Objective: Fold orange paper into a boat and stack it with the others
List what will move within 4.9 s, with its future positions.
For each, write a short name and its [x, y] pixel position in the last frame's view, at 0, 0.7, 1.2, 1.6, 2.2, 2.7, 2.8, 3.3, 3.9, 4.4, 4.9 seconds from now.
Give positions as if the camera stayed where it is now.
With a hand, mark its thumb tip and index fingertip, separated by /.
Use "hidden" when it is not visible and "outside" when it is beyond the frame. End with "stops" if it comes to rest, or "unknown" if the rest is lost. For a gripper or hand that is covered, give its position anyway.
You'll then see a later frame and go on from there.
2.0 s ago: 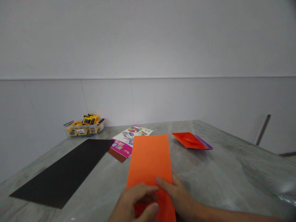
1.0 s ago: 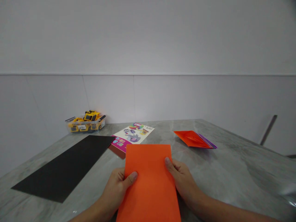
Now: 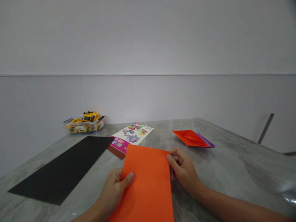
folded orange paper sheet: [146, 185] [147, 186] [142, 189] [141, 188] [140, 188] [140, 186] [140, 187] [139, 187] [139, 186] [130, 195] [131, 195]
left hand: [139, 173]/[142, 179] [139, 176]/[143, 182] [133, 161]/[138, 168] [130, 159]/[133, 170] [129, 160]/[133, 168] [128, 159]/[132, 165] [126, 160]/[128, 158] [152, 212]/[160, 187] [150, 210]/[160, 196] [144, 195]/[152, 200] [144, 196]/[150, 203]
right hand: [166, 153]/[167, 159] [166, 157]/[167, 171] [161, 164]/[162, 177] [160, 172]/[160, 184] [159, 174]/[161, 188] [160, 178]/[165, 201] [159, 178]/[166, 202] [153, 179]/[164, 205] [155, 179]/[163, 203] [142, 191]/[155, 215] [144, 193]/[156, 215]

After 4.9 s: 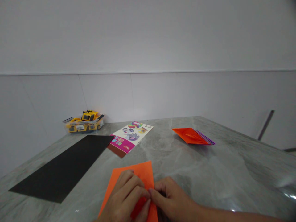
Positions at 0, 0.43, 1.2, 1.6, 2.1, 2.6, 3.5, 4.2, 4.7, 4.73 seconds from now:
left hand: [144, 194]/[150, 200] [143, 194]/[148, 204] [140, 193]/[144, 203] [141, 195]/[145, 204] [141, 194]/[144, 204] [140, 195]/[143, 204] [141, 194]/[144, 203] [141, 194]/[143, 205] [140, 193]/[141, 201] [140, 193]/[142, 201]
right hand: [144, 190]/[156, 211] [146, 195]/[158, 209] [146, 197]/[158, 211] [145, 196]/[157, 211] [146, 196]/[157, 211] [143, 194]/[155, 211] [144, 194]/[155, 210] [143, 194]/[154, 211] [143, 188]/[152, 211] [143, 188]/[152, 211]

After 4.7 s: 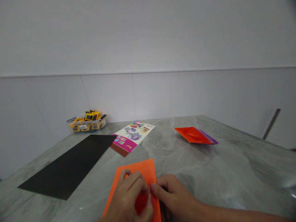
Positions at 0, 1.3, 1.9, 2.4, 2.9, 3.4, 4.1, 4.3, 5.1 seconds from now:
folded orange paper sheet: [134, 191] [131, 193] [133, 193] [133, 193] [139, 194] [142, 197] [148, 187] [150, 179] [154, 165]
left hand: [143, 192]/[145, 199] [144, 195]/[145, 202] [144, 193]/[146, 200] [144, 196]/[146, 201] [137, 170]/[139, 166] [140, 171]/[140, 177] [139, 173]/[133, 151] [139, 164]/[139, 155] [141, 187]/[145, 175]
right hand: [146, 186]/[155, 209] [149, 193]/[158, 209] [147, 189]/[155, 210] [149, 193]/[158, 210] [152, 186]/[163, 213] [156, 183]/[158, 199] [162, 159]/[167, 171] [166, 150]/[167, 159] [164, 176]/[151, 168]

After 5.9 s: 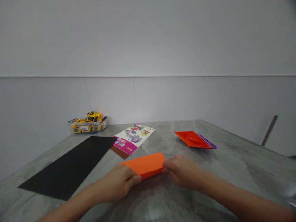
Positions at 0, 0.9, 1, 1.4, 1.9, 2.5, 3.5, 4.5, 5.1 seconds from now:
folded orange paper sheet: [144, 166] [148, 186] [148, 186] [165, 148] [150, 164] [146, 180] [146, 185] [147, 187] [147, 189]
left hand: [144, 178]/[139, 192] [151, 187]/[149, 194] [152, 186]/[152, 196] [134, 162]/[132, 146] [142, 166]/[146, 158] [138, 184]/[147, 167] [154, 217]/[157, 184] outside/[163, 188] outside/[162, 187]
right hand: [166, 171]/[164, 175] [158, 173]/[153, 154] [154, 195]/[144, 169] [175, 150]/[174, 150] [160, 159]/[158, 150] [160, 186]/[156, 190] [164, 187]/[160, 191] [165, 186]/[157, 184] [165, 184]/[155, 180]

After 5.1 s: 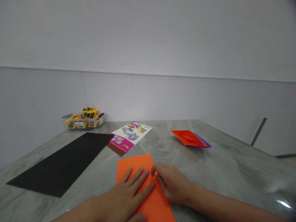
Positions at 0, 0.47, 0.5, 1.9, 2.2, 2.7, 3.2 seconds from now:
left hand: [147, 221]/[158, 184] outside/[157, 185] [149, 221]/[157, 185] [150, 201]/[151, 173] stops
right hand: [161, 181]/[151, 177] [160, 178]/[152, 175] [160, 177]/[152, 175] [156, 175]/[150, 173] [154, 169]/[148, 166] [154, 161]/[148, 160] [152, 159]/[147, 158]

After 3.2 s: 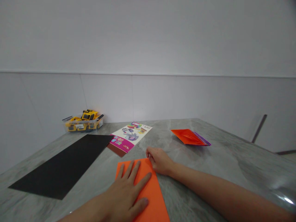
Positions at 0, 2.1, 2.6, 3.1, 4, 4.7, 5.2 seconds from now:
folded orange paper sheet: [141, 187] [167, 179] [164, 173] [163, 174] [163, 174] stops
left hand: [151, 200]/[152, 173] outside/[161, 207] unknown
right hand: [152, 159]/[147, 158] [154, 177]/[152, 175] [151, 187]/[144, 189] [148, 189]/[141, 184] [146, 166]/[142, 164] [138, 153]/[141, 152] [137, 147]/[138, 145]

